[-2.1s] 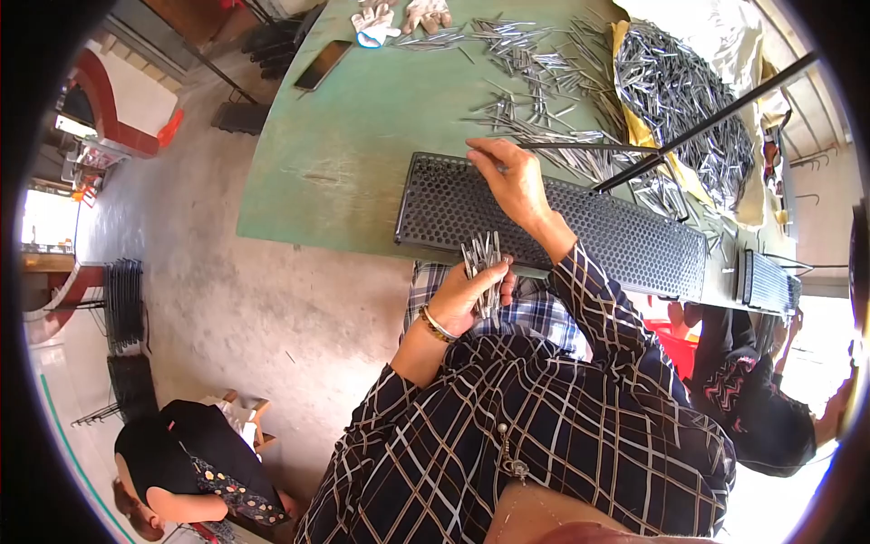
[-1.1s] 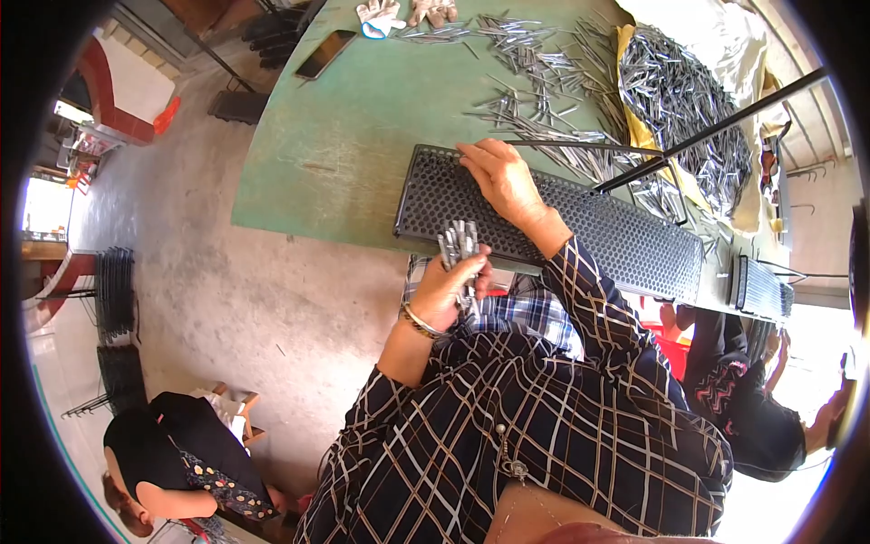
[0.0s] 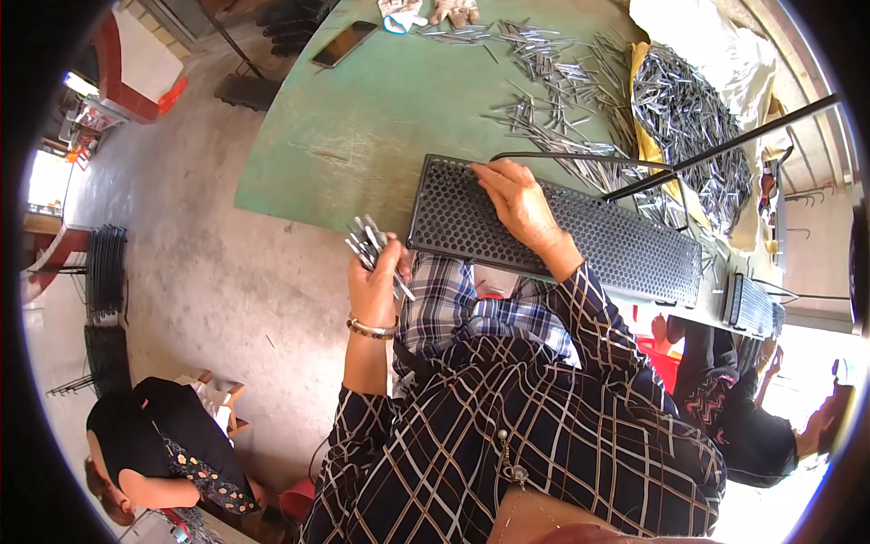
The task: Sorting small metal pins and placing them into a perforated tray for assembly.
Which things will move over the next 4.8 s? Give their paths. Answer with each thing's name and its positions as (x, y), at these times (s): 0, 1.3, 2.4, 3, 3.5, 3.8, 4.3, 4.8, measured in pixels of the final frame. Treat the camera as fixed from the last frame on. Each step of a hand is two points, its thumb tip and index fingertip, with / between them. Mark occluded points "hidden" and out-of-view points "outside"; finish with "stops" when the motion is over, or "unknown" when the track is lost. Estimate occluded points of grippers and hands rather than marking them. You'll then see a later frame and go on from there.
bundle of small metal pins: (377, 252) (470, 264) (482, 273) (486, 273) (485, 266) (483, 264) (495, 273) (498, 274)
left hand: (395, 241)/(396, 237) (492, 267)/(498, 259) (501, 274)/(507, 270) (506, 278)/(512, 272) (505, 272)/(513, 261) (506, 272)/(513, 259) (517, 279)/(524, 277) (512, 279)/(523, 280)
right hand: (487, 184)/(479, 165) (502, 166)/(500, 159) (492, 182)/(492, 172) (495, 183)/(497, 172) (491, 238)/(489, 242) (509, 216)/(501, 220) (516, 176)/(516, 163) (503, 188)/(502, 171)

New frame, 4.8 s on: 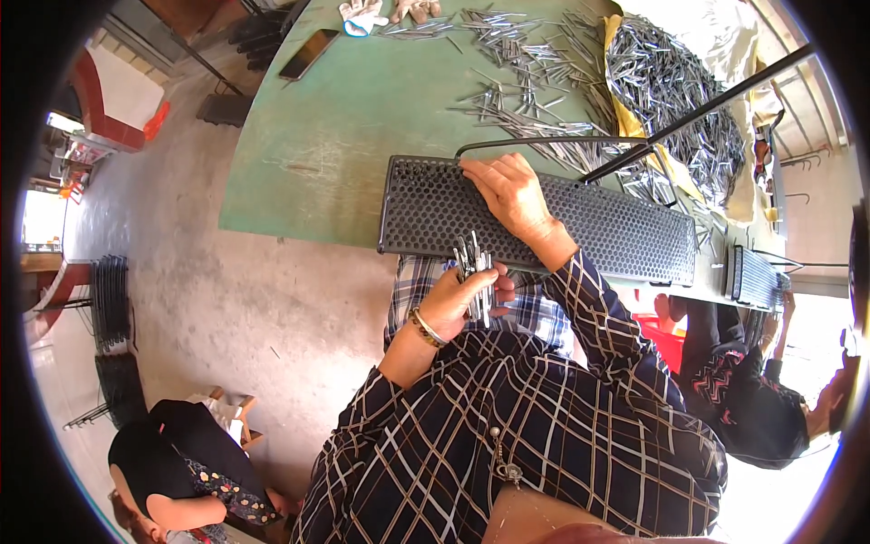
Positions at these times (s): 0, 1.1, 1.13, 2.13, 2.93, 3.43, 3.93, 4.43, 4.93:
bundle of small metal pins: (476, 268) (477, 272) (477, 272) (445, 248) (488, 264) (488, 274) (482, 260) (479, 261) (474, 262)
small metal pin: hidden hidden hidden hidden hidden hidden hidden (497, 248) (518, 212)
left hand: (491, 272)/(503, 272) (497, 270)/(505, 270) (497, 271)/(505, 271) (448, 226)/(462, 223) (503, 255)/(511, 252) (506, 275)/(514, 277) (503, 260)/(506, 260) stops
right hand: (473, 180)/(469, 163) (487, 168)/(489, 158) (487, 168)/(489, 159) (514, 234)/(506, 213) (535, 181)/(529, 167) (490, 185)/(485, 170) (501, 231)/(501, 232) (501, 234)/(498, 237) (521, 188)/(515, 187)

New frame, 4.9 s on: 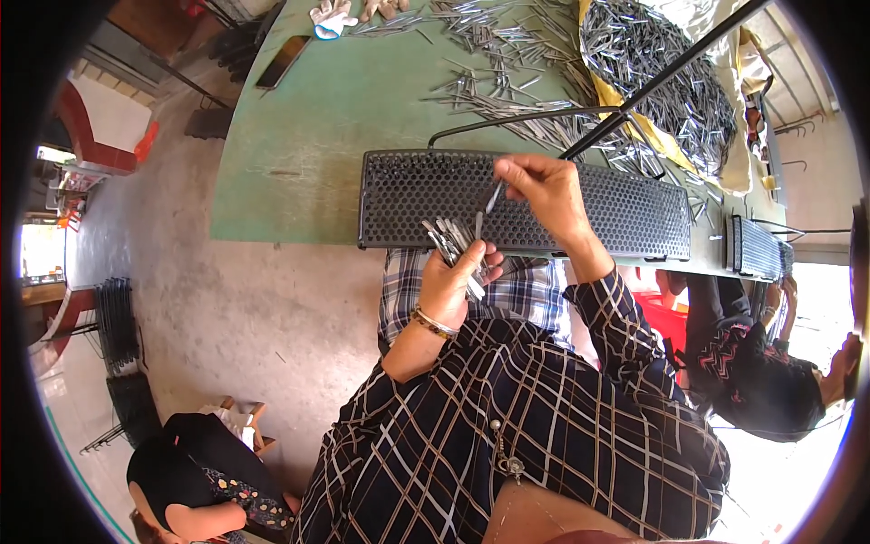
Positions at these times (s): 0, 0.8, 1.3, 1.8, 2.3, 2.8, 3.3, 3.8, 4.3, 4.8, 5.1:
bundle of small metal pins: (455, 250) (466, 259) (457, 254) (458, 247) (471, 258) (466, 256) (447, 248) (417, 246) (423, 259) (423, 275) (421, 284)
small metal pin: (478, 228) (487, 246) (479, 235) (491, 224) hidden hidden hidden hidden hidden hidden hidden
small metal pin: hidden hidden hidden hidden hidden hidden (465, 239) (435, 220) hidden hidden hidden
small metal pin: hidden hidden hidden hidden hidden hidden hidden (444, 231) (445, 232) (444, 242) (441, 255)
left hand: (480, 246)/(484, 245) (488, 253)/(492, 251) (483, 249)/(485, 249) (484, 239)/(487, 238) (491, 254)/(497, 254) (488, 252)/(498, 251) (468, 242)/(480, 240) (433, 235)/(447, 233) (441, 251)/(451, 251) (441, 263)/(453, 264) (440, 271)/(452, 269)
right hand: (495, 171)/(491, 170) (468, 162)/(469, 151) (470, 170)/(469, 157) (491, 200)/(488, 194) (484, 157)/(486, 143) (484, 176)/(489, 166) (467, 224)/(468, 223) (440, 199)/(441, 200) (413, 157)/(416, 149) (411, 175)/(414, 166) (425, 226)/(423, 217)

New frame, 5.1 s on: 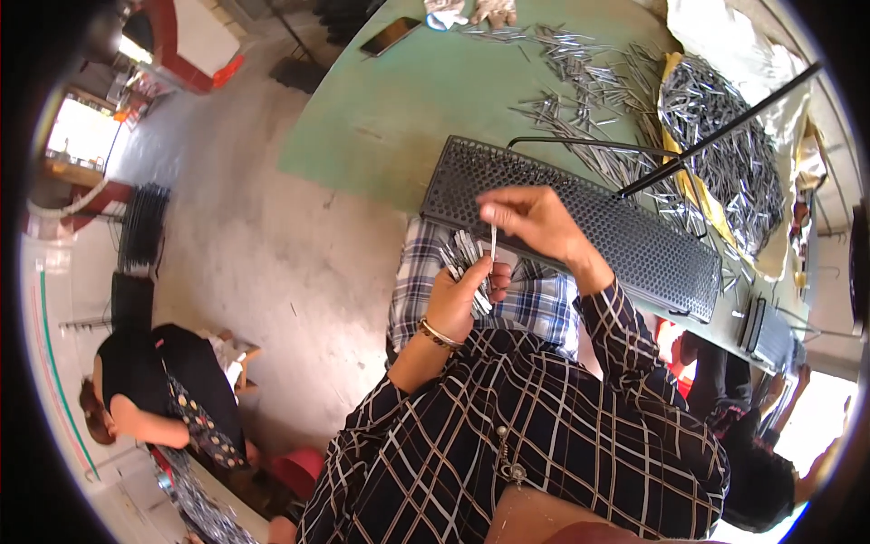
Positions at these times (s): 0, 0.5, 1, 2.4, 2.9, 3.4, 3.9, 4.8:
bundle of small metal pins: (466, 264) (483, 243) (486, 247) (480, 246) (483, 237) stops
small metal pin: (493, 242) (508, 156) hidden hidden hidden hidden hidden hidden
left hand: (488, 257)/(498, 260) (502, 247)/(512, 246) (503, 249)/(515, 249) (499, 247)/(510, 249) (503, 239)/(514, 241) stops
right hand: (489, 210)/(487, 204) (515, 163)/(518, 154) (507, 154)/(510, 147) (527, 150)/(526, 141) (509, 172)/(510, 165) (502, 215)/(503, 216) (504, 209)/(501, 210) (512, 215)/(512, 218)

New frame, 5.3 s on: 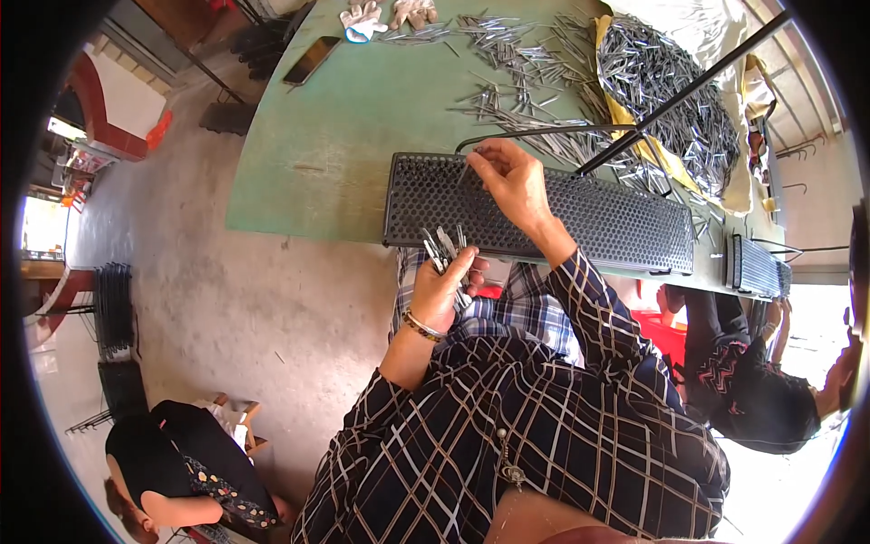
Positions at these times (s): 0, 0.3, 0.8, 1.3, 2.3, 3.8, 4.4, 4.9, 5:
bundle of small metal pins: (447, 257) (449, 260) (456, 258) (457, 259) (466, 250) (461, 257) (481, 266) stops
small metal pin: (461, 239) (465, 243) (473, 243) (475, 244) (480, 230) hidden hidden hidden hidden
small metal pin: hidden hidden hidden hidden hidden (479, 235) (488, 173) hidden hidden
left hand: (469, 250)/(476, 254) (474, 256)/(480, 261) (480, 255)/(485, 263) (481, 259)/(487, 264) (490, 249)/(497, 246) (489, 253)/(490, 248) (505, 261)/(510, 261) stops
right hand: (472, 161)/(477, 152) (472, 166)/(477, 153) (464, 179)/(468, 170) (462, 181)/(466, 172) (492, 229)/(487, 229) (484, 201)/(490, 195) (497, 169)/(501, 156) (487, 180)/(490, 167) (485, 182)/(491, 169)

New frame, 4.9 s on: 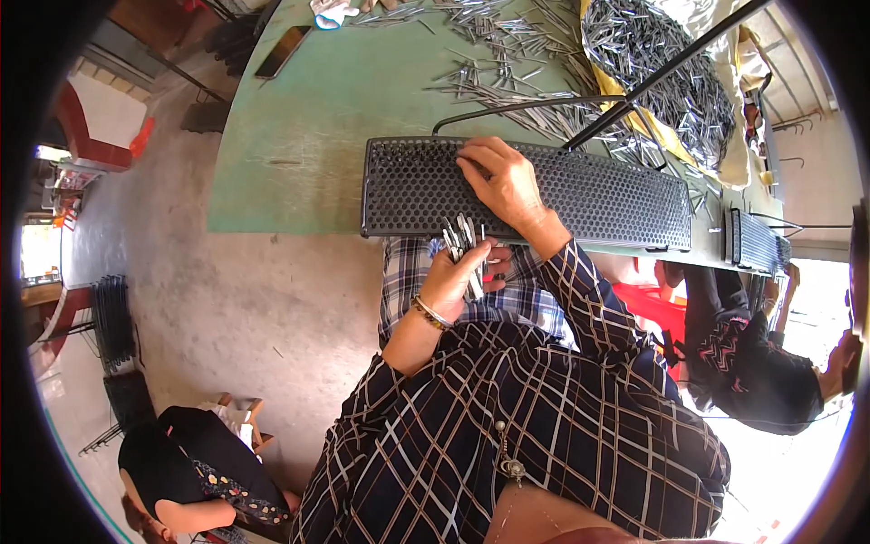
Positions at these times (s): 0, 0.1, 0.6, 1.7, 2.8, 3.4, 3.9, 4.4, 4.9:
small metal pin: (483, 239) (480, 238) (489, 207) hidden hidden hidden hidden hidden hidden
small metal pin: hidden hidden hidden (481, 221) (481, 146) hidden hidden hidden hidden
small metal pin: hidden hidden hidden hidden (481, 227) (480, 223) (492, 215) (478, 152) hidden
left hand: (485, 244)/(494, 244) (483, 244)/(492, 242) (484, 238)/(491, 234) (470, 234)/(488, 234) (481, 245)/(492, 242) (482, 242)/(491, 238) stops
right hand: (466, 161)/(469, 147) (464, 163)/(469, 149) (489, 185)/(487, 181) (506, 266)/(494, 254) (485, 145)/(486, 137) (471, 159)/(471, 152) (492, 194)/(489, 189) (482, 152)/(487, 142) (482, 162)/(487, 155)

